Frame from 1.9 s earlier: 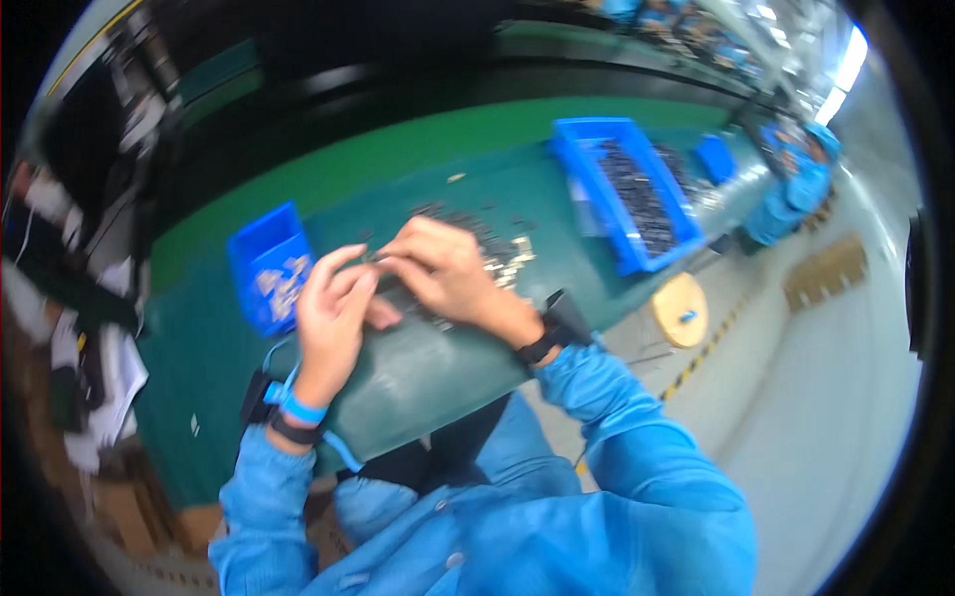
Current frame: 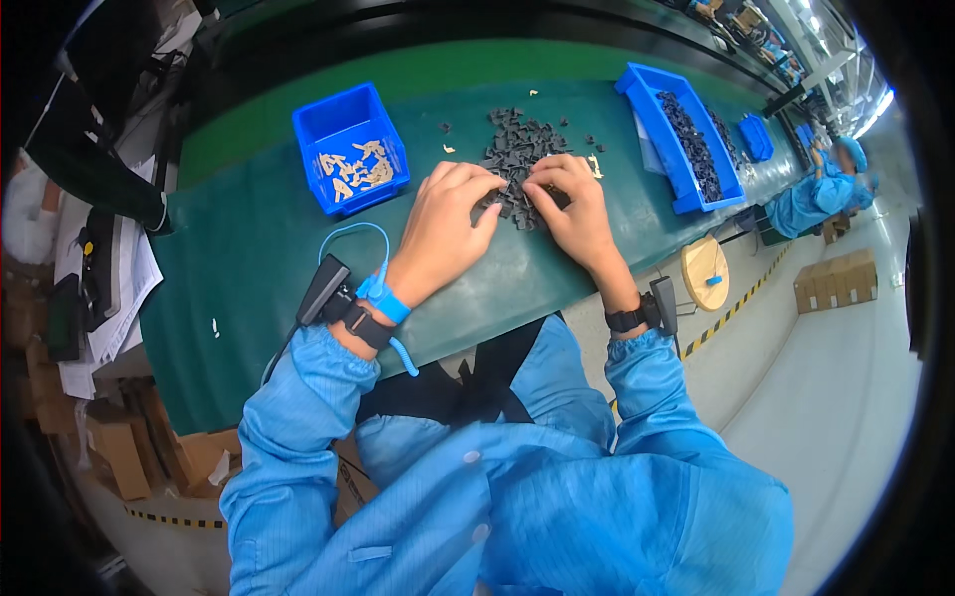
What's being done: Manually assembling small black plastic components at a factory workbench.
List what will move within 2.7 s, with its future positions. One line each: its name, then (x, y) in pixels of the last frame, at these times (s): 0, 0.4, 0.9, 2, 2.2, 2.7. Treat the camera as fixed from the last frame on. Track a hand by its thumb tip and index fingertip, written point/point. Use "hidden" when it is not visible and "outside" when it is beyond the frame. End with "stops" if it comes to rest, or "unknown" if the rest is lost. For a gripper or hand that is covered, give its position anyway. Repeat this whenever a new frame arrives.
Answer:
left hand: (493, 208)/(500, 186) (507, 195)/(503, 182) (501, 186)/(499, 184) (497, 193)/(497, 185) stops
right hand: (533, 188)/(536, 182) (528, 181)/(526, 181) (519, 190)/(518, 192) stops

